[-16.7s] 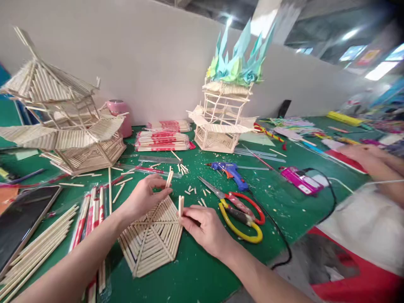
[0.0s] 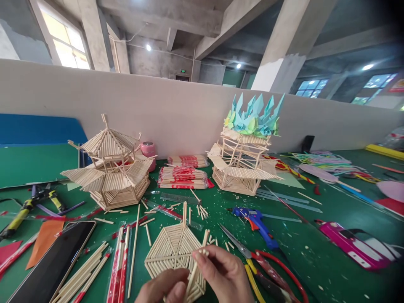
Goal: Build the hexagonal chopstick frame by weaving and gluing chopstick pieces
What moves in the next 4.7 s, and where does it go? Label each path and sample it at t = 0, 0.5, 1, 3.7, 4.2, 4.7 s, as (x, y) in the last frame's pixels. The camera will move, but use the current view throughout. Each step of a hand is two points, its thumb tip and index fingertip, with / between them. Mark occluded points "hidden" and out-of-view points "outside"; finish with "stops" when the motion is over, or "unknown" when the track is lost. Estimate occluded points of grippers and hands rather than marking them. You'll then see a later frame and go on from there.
small bundle of cut chopsticks: (196, 265) (186, 266) (174, 263) hidden (168, 255) (164, 255)
right hand: (195, 254)/(197, 276) (182, 258)/(189, 280) (172, 258)/(167, 266) unknown

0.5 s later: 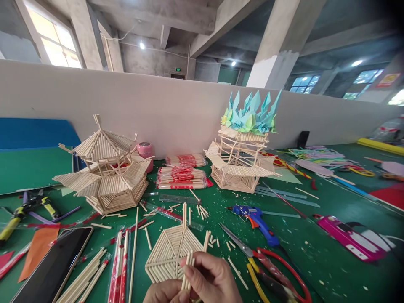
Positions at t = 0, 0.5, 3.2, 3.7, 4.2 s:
small bundle of cut chopsticks: (187, 271) (175, 268) hidden (168, 260) (164, 260)
right hand: (183, 263)/(191, 285) (172, 263)/(167, 272) unknown

